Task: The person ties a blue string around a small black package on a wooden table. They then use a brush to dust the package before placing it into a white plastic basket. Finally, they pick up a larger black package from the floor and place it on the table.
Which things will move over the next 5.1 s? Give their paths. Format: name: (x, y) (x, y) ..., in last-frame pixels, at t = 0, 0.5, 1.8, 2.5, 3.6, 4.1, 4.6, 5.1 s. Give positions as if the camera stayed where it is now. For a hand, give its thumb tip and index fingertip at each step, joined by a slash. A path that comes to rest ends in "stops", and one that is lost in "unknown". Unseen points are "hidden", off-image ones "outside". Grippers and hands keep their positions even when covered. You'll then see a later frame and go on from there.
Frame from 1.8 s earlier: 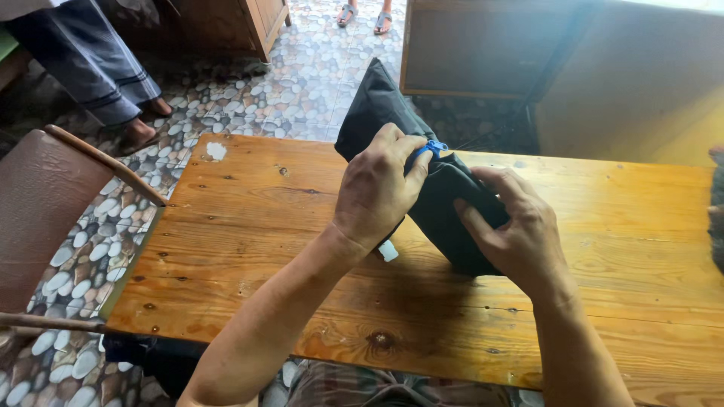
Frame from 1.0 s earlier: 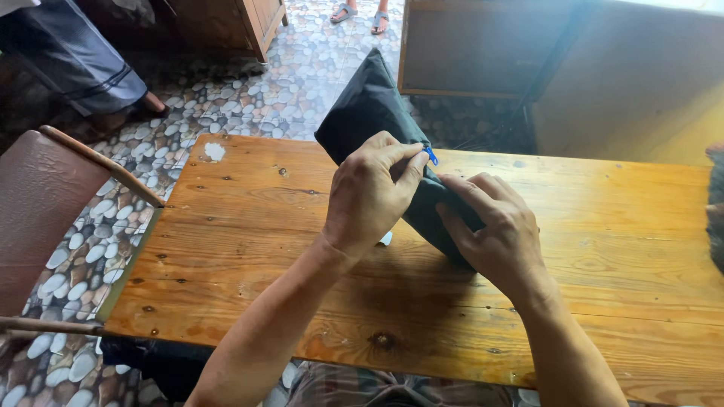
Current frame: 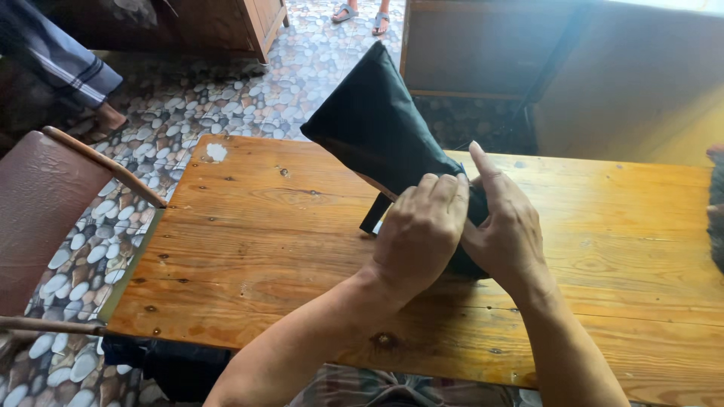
black pouch with blue zipper: (376, 124) (432, 90) (453, 171) (445, 194) (444, 211) (407, 166) (389, 144) (406, 135)
folded black fabric bundle: (469, 226) (435, 213) (431, 251) (429, 259) hidden (415, 236) (422, 210) (449, 205)
left hand: (457, 194)/(463, 178) (397, 169)/(386, 133) (420, 238)/(404, 194) (432, 231)/(412, 192) (424, 230)/(414, 194) (405, 181)/(387, 174) (379, 161)/(368, 163) (426, 194)/(397, 169)
right hand: (456, 205)/(475, 145) (458, 181)/(479, 154) (466, 243)/(467, 197) (464, 241)/(463, 203) (464, 242)/(464, 210) (444, 230)/(451, 164) (423, 201)/(430, 182) (435, 194)/(447, 176)

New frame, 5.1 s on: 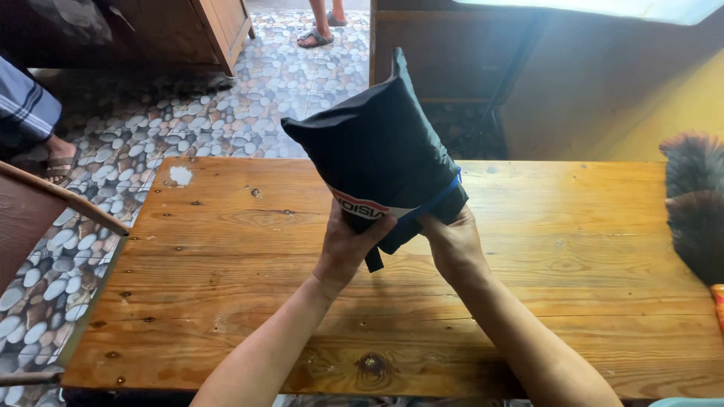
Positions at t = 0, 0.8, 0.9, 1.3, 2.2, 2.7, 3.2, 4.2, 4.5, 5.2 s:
black pouch with blue zipper: (376, 153) (396, 169) (413, 177) (402, 211) (430, 268) (420, 274) (404, 273) (411, 269) stops
folded black fabric bundle: (424, 220) (472, 202) (493, 201) (484, 217) (441, 230) (420, 238) (408, 235) (406, 239) (409, 241) (425, 242)
left hand: (399, 213)/(369, 188) (409, 242)/(392, 238) (374, 208)/(345, 211) (373, 219)/(352, 183) (418, 257)/(413, 218) (405, 263)/(402, 219) (374, 255)/(374, 242) (393, 260)/(395, 227) (400, 262)/(404, 224) (402, 260)/(396, 245)
right hand: (409, 209)/(420, 190) (448, 202)/(456, 180) (461, 207)/(469, 180) (458, 221)/(458, 198) (464, 244)/(445, 227) (438, 251)/(410, 233) (424, 254)/(411, 216) (426, 246)/(410, 238) (428, 248)/(407, 237) (451, 278)/(450, 245)

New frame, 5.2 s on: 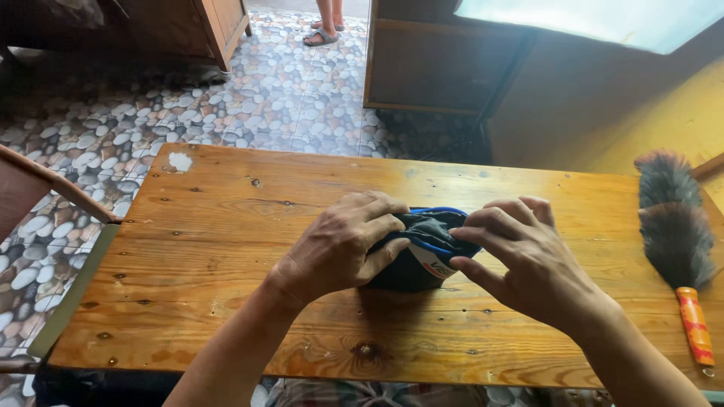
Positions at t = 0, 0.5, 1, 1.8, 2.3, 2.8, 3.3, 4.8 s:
black pouch with blue zipper: (416, 254) (416, 256) (415, 253) (413, 255) (411, 253) (407, 254) (403, 255) (396, 257)
folded black fabric bundle: (430, 230) (429, 230) (421, 225) (419, 224) (414, 221) (406, 220) (394, 224) (385, 223)
left hand: (409, 244)/(404, 231) (411, 241)/(403, 231) (410, 238)/(400, 229) (411, 240)/(407, 222) (407, 236)/(403, 227) (409, 235)/(390, 240) (398, 240)/(384, 209) (378, 249)/(371, 221)
right hand: (452, 264)/(453, 233) (449, 258)/(450, 238) (429, 259)/(430, 228) (425, 254)/(419, 228) (427, 254)/(420, 233) (415, 244)/(423, 242) (416, 237)/(425, 238) (415, 240)/(401, 234)

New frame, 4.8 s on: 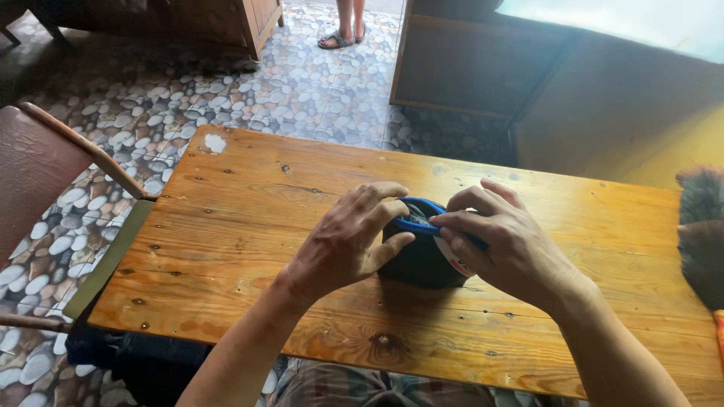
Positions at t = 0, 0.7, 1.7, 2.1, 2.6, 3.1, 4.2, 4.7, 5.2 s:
black pouch with blue zipper: (428, 249) (423, 254) (418, 252) (419, 252) (422, 252) (418, 254) stops
left hand: (410, 240)/(406, 212) (415, 236)/(405, 225) (413, 230)/(409, 221) (411, 226)/(412, 214) (412, 224)/(414, 216) (411, 229)/(399, 195) (411, 228)/(402, 198) (407, 237)/(408, 205) (412, 231)/(415, 210)
right hand: (448, 234)/(433, 227) (426, 237)/(436, 234) (422, 226)/(435, 228) (423, 222)/(436, 227) (421, 225)/(422, 213) (423, 225)/(425, 221) (423, 228)/(432, 211) (420, 226)/(427, 222) (424, 222)/(431, 223)

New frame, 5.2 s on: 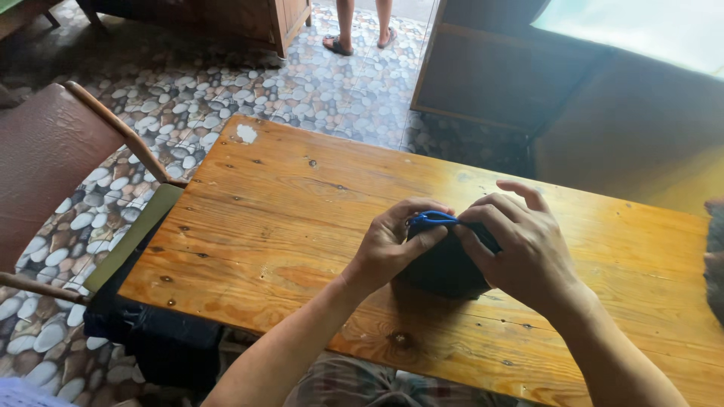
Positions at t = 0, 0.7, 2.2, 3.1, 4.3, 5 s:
black pouch with blue zipper: (442, 258) (439, 279) (426, 282) (437, 264) (467, 251) (473, 248)
folded black fabric bundle: hidden (518, 241) hidden hidden (479, 226) (481, 229)
left hand: (442, 231)/(446, 211) (421, 236)/(432, 215) (427, 245)/(422, 246) (433, 234)/(431, 212) (469, 252)/(458, 238) (472, 252)/(450, 248)
right hand: (455, 223)/(462, 224) (406, 240)/(407, 216) (401, 259)/(399, 246) (458, 227)/(454, 201) (491, 262)/(487, 240) (482, 261)/(493, 248)

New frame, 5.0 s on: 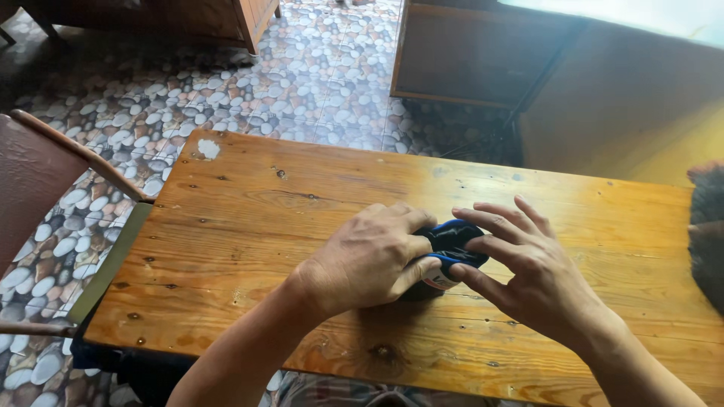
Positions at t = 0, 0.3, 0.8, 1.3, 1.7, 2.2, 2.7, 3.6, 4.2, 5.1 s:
black pouch with blue zipper: (443, 260) (444, 263) (447, 257) (450, 248) (452, 241) (437, 240) (437, 247) (432, 252) (430, 252) (426, 257)
left hand: (441, 267)/(421, 261) (441, 265)/(430, 252) (441, 261)/(444, 223) (442, 259)/(431, 242) (440, 253)/(427, 244) (431, 255)/(425, 215) (431, 250)/(419, 235) (419, 254)/(424, 215) (420, 249)/(421, 227) (420, 257)/(411, 235)
right hand: (453, 273)/(465, 258) (455, 263)/(465, 259) (459, 259)/(469, 264) (458, 254)/(471, 259) (444, 264)/(453, 243) (449, 256)/(450, 252) (447, 254)/(449, 251) (438, 250)/(435, 239) (439, 250)/(434, 238) (432, 253)/(435, 252)

